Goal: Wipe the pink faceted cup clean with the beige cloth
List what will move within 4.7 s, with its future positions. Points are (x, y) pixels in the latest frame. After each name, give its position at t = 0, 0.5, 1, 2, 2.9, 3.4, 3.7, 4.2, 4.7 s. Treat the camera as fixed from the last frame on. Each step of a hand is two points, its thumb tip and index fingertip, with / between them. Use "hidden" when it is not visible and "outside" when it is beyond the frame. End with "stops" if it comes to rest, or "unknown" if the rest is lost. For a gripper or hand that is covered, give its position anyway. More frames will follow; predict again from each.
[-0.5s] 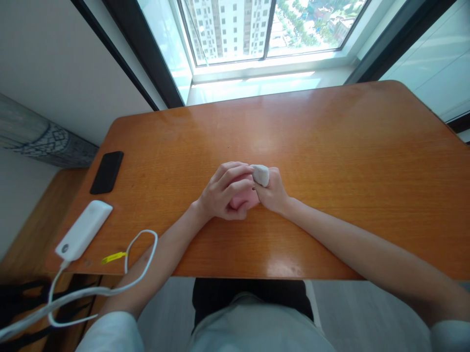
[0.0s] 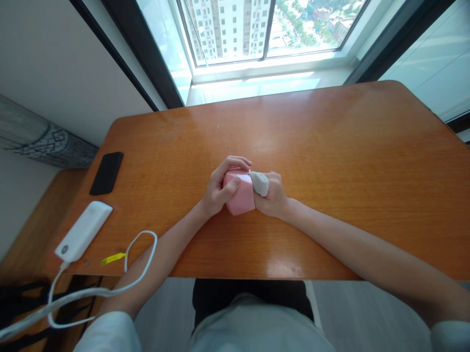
pink faceted cup: (239, 192) (236, 189) (243, 188) (250, 183) (248, 183) (244, 182) (241, 182) (245, 183) (241, 182)
beige cloth: (259, 183) (258, 186) (262, 176) (265, 164) (266, 167) stops
left hand: (242, 180)/(248, 172) (232, 162)/(244, 164) (247, 211)/(245, 165) (257, 207)/(260, 174) (257, 204)/(254, 166) (249, 186)/(246, 161) (241, 182)/(243, 157) (254, 210)/(256, 172) (251, 188)/(243, 161)
right hand: (245, 187)/(258, 196) (242, 194)/(252, 198) (243, 180)/(256, 189) (251, 168)/(259, 177) (248, 168)/(260, 181) (249, 172)/(258, 183) stops

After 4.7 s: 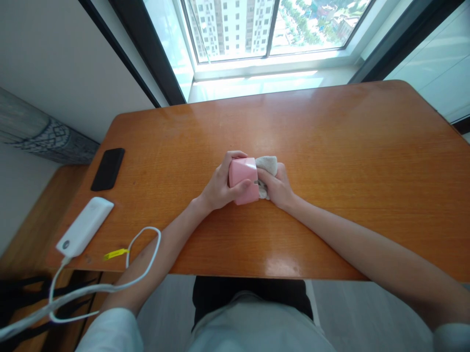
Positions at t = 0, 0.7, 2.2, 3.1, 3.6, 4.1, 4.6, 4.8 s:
pink faceted cup: (245, 180) (243, 183) (246, 187) (242, 190) (248, 193) stops
left hand: (255, 187)/(246, 159) (229, 169)/(238, 149) (247, 183)/(256, 171) (229, 156)/(240, 166) (237, 191)/(253, 179) (257, 207)/(265, 202) (249, 194)/(264, 185) (248, 192)/(263, 183)

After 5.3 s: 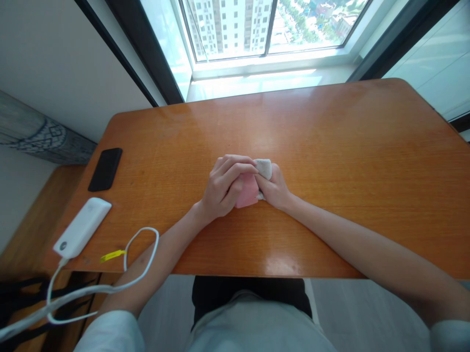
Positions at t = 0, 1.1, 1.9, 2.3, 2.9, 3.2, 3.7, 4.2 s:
pink faceted cup: (246, 190) (244, 190) (248, 195) (245, 193) (247, 177) (250, 171) stops
beige cloth: (264, 169) (259, 170) (260, 171) (260, 168) (266, 162) (270, 158) stops
left hand: (243, 177)/(258, 176) (223, 165)/(237, 161) (240, 203)/(253, 194) (250, 207)/(260, 199) (246, 204)/(253, 165) (242, 193)/(250, 161) stops
right hand: (243, 171)/(258, 182) (241, 177)/(252, 186) (242, 174)/(254, 185) (244, 172)/(250, 184) (248, 161)/(257, 176) (253, 158)/(260, 170) stops

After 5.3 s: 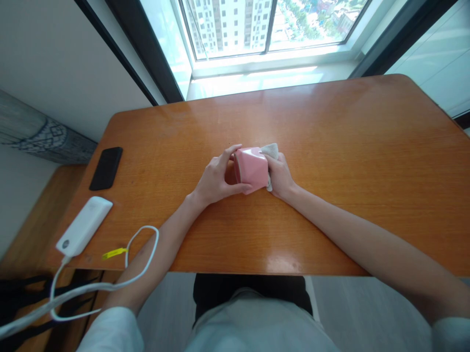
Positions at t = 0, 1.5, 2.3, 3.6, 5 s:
beige cloth: (270, 154) (269, 155) (268, 157) (267, 159) (271, 165)
left hand: (252, 191)/(242, 148) (251, 196)/(251, 154) (253, 193)/(244, 151) (252, 194)/(242, 145) (252, 207)/(244, 147)
right hand: (254, 154)/(261, 166) (253, 155)/(255, 164) (251, 159)/(260, 171) (252, 158)/(257, 170) (252, 163)/(257, 177)

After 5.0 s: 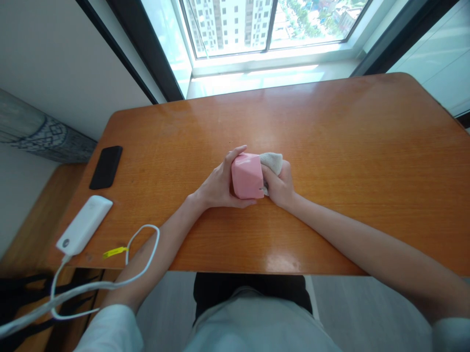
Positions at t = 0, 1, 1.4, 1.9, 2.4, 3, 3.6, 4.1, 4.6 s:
pink faceted cup: (248, 176) (243, 178) (240, 177) (234, 172) (227, 163) (210, 150) (204, 149) (244, 179) (228, 179)
beige cloth: (272, 164) (270, 176) (266, 181) (255, 182) (250, 170) (249, 162) (249, 160) (262, 149) (238, 166)
left hand: (253, 207)/(245, 146) (245, 198)/(252, 152) (238, 188)/(252, 153) (224, 169)/(248, 152) (207, 150)/(240, 149) (184, 133)/(224, 138) (170, 148)/(204, 131) (235, 186)/(245, 155) (223, 167)/(240, 161)
right hand: (253, 163)/(258, 176) (249, 179)/(256, 188) (247, 184)/(250, 190) (241, 185)/(245, 189) (242, 172)/(240, 175) (249, 163)/(240, 159) (251, 154)/(253, 165) (263, 167)/(256, 142) (243, 184)/(236, 159)

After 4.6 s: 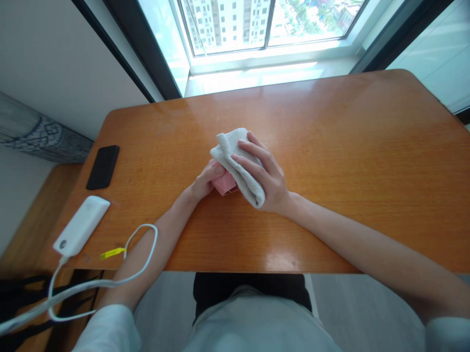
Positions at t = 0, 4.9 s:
pink faceted cup: (226, 178) (220, 164)
left hand: (221, 166)/(239, 160) (225, 161)/(216, 159)

